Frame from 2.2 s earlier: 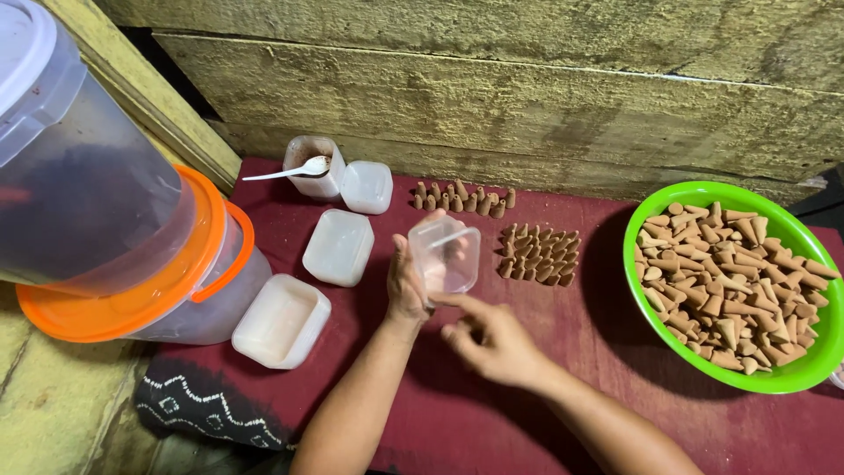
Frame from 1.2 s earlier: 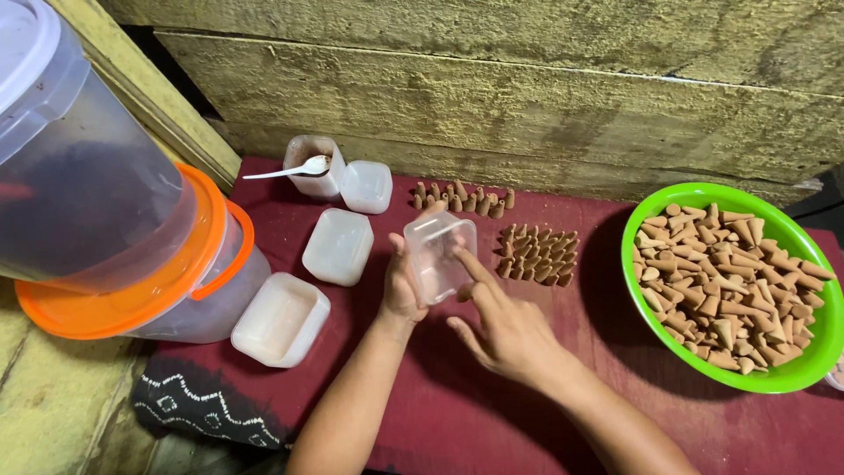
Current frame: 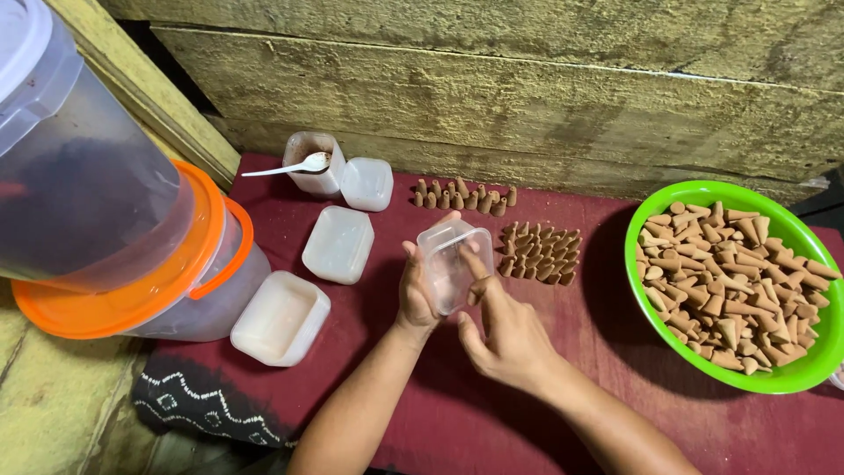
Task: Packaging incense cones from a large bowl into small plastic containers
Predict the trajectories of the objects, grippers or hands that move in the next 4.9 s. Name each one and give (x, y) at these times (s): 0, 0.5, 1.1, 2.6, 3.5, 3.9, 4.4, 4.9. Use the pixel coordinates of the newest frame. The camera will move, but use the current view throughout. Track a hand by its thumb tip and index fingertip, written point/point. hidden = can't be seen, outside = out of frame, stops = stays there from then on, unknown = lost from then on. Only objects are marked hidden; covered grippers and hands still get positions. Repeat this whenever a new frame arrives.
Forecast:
small clear plastic container: (455, 265) (461, 269) (479, 272) (431, 262) (464, 265) (464, 258) (465, 258) (447, 249)
left hand: (400, 277)/(454, 216) (411, 255)/(465, 220) (442, 239)/(490, 215) (385, 233)/(428, 220) (421, 239)/(488, 228) (419, 236)/(475, 221) (398, 236)/(455, 203) (390, 246)/(450, 205)
right hand: (463, 319)/(465, 257) (467, 322)/(460, 258) (480, 281)/(475, 237) (453, 330)/(461, 323) (503, 263)/(510, 227) (465, 317)/(468, 261) (437, 349)/(427, 280) (481, 287)/(487, 286)

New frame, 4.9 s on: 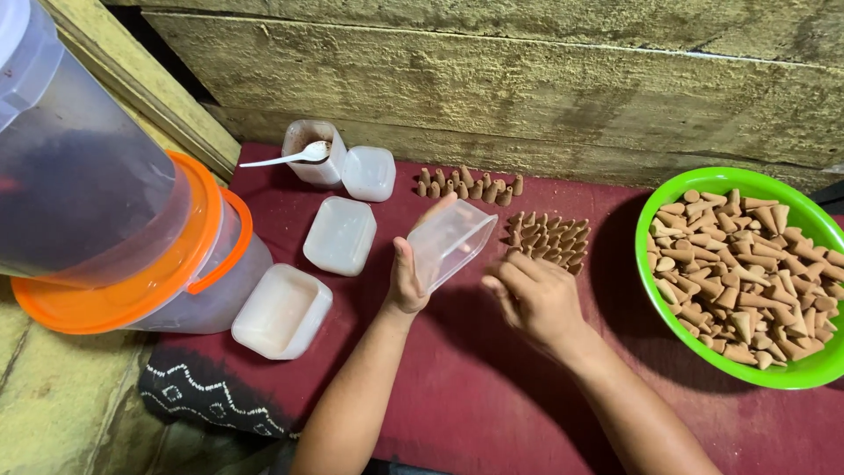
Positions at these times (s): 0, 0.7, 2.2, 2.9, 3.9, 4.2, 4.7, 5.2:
small clear plastic container: (450, 241) (461, 246) (471, 267) (451, 251) (462, 247) (467, 252) (461, 247) (443, 240)
left hand: (390, 239)/(452, 196) (403, 222)/(466, 209) (454, 232)/(477, 243) (435, 223)/(455, 217) (438, 224)/(474, 205) (434, 221)/(473, 200) (421, 224)/(461, 196) (403, 248)/(432, 192)
right hand: (485, 281)/(490, 279) (507, 286)/(509, 277) (507, 249)/(472, 233) (513, 261)/(522, 254) (501, 279)/(482, 226) (489, 291)/(485, 296) (495, 310)/(473, 292) (467, 299)/(458, 288)

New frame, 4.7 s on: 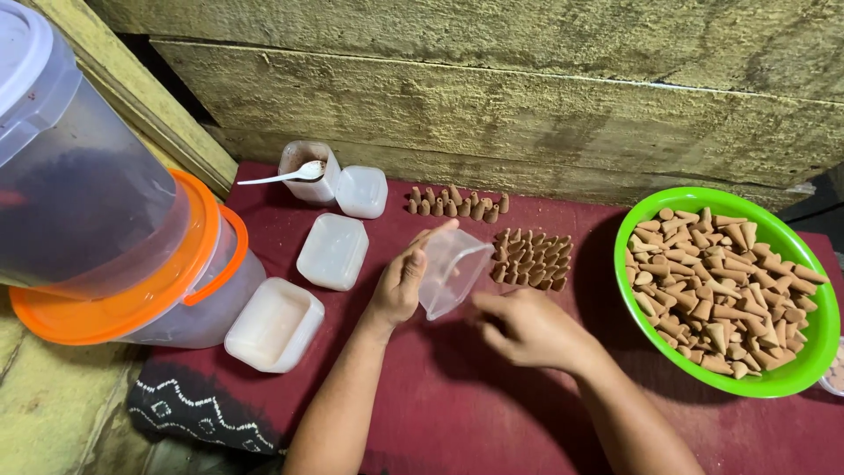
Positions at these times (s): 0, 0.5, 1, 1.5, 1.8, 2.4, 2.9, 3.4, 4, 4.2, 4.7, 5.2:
small clear plastic container: (454, 270) (436, 263) (454, 275) (484, 313) (517, 285) (524, 284) (518, 290) (522, 289) (516, 287) (521, 290) (527, 287) (503, 281)
left hand: (415, 249)/(454, 221) (397, 272)/(426, 218) (410, 247)/(448, 224) (444, 257)/(500, 279) (482, 293)/(476, 245) (501, 295)/(505, 275) (506, 293)/(511, 272) (495, 303)/(516, 275) (529, 330)/(549, 306) (528, 322)/(533, 311) (494, 311)/(478, 302) (484, 280)/(482, 274)
right hand: (486, 331)/(465, 314) (459, 321)/(451, 310) (497, 288)/(505, 223) (515, 346)/(521, 273) (526, 315)/(552, 258) (532, 305)/(565, 262) (517, 313)/(546, 271) (523, 313)/(552, 269) (531, 304)/(553, 267) (530, 310)/(555, 270) (528, 318)/(556, 266) (496, 324)/(492, 287)

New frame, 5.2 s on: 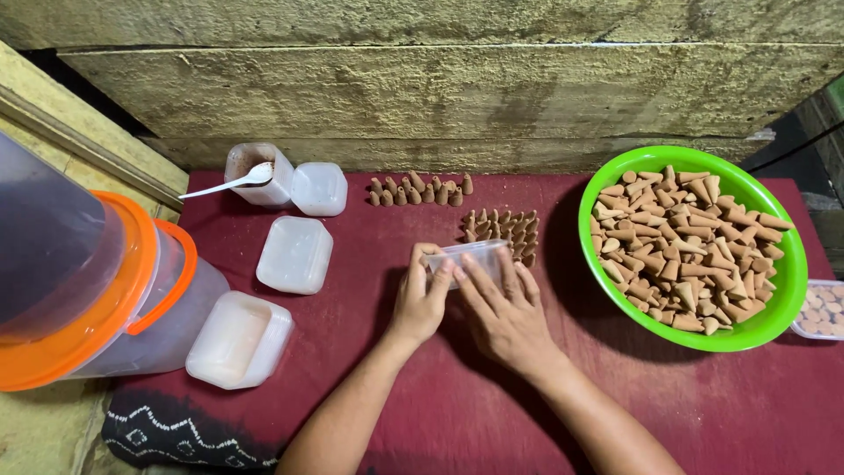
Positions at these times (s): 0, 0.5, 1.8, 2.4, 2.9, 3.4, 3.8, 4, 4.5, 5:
small clear plastic container: (466, 264) (479, 288) (446, 292) (453, 289) (461, 292) (460, 289) (463, 289) (466, 288) (458, 274) (465, 290)
left hand: (446, 265)/(445, 259) (438, 262)/(465, 251) (417, 249)/(468, 258) (411, 251)/(463, 249) (429, 262)/(466, 252) (416, 251)/(467, 248) (420, 253)/(471, 246) (429, 272)/(469, 249) (476, 318)/(454, 241) (481, 331)/(471, 259)
right hand: (464, 308)/(454, 272) (498, 309)/(494, 293) (495, 308)/(462, 289) (482, 317)/(488, 261) (486, 319)/(475, 288) (472, 334)/(466, 282) (471, 339)/(462, 286) (472, 324)/(466, 283) (494, 335)/(458, 296) (484, 322)/(462, 310)

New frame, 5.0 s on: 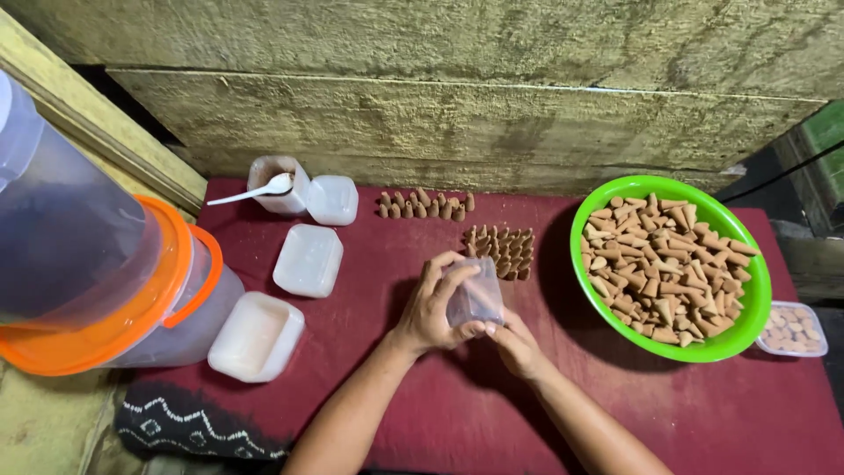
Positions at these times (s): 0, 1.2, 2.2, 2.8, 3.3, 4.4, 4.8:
small clear plastic container: (473, 294) (490, 313) (464, 314) (469, 313) (466, 318) (470, 324) (454, 306)
left hand: (487, 331)/(480, 267) (480, 301)/(479, 267) (427, 282)/(464, 265) (438, 284)/(469, 267) (434, 278)/(477, 273) (430, 289)/(477, 281) (409, 283)/(461, 265)
right hand: (490, 323)/(470, 312) (486, 348)/(472, 339) (505, 332)/(498, 315) (490, 367)/(464, 322) (511, 354)/(490, 345) (472, 356)/(456, 320) (469, 339)/(446, 324)

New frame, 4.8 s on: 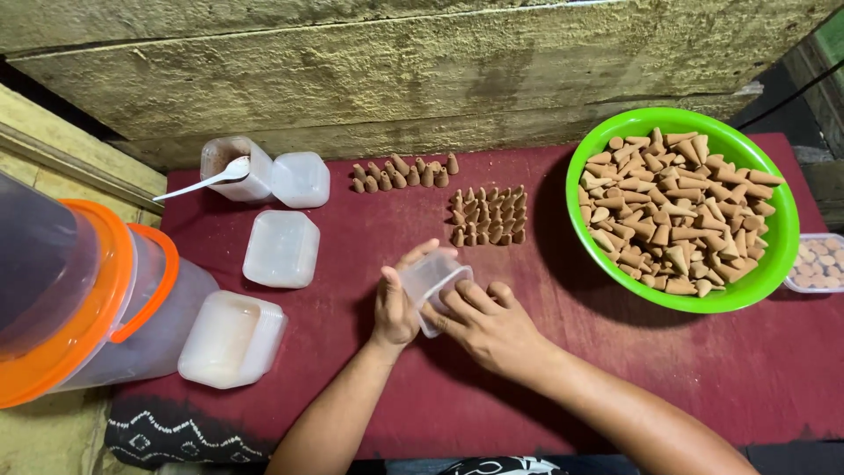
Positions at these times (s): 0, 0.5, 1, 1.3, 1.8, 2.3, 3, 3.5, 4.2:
small clear plastic container: (434, 288) (409, 276) (409, 281) (414, 285) (401, 272) (419, 277) (423, 283) stops
left hand: (379, 268)/(439, 240) (375, 267)/(407, 229) (382, 277)/(418, 242) (388, 281)/(426, 248) (368, 260)/(400, 223) (379, 254)/(427, 239) (396, 242)/(435, 246) (388, 240)/(427, 244) (391, 251)/(429, 244)
right hand: (454, 322)/(428, 309) (447, 311)/(427, 275) (447, 324)/(431, 277) (440, 326)/(426, 284) (464, 310)/(460, 307) (448, 301)/(421, 278) (457, 314)/(427, 294) (461, 336)/(453, 324) (453, 327)/(420, 293)

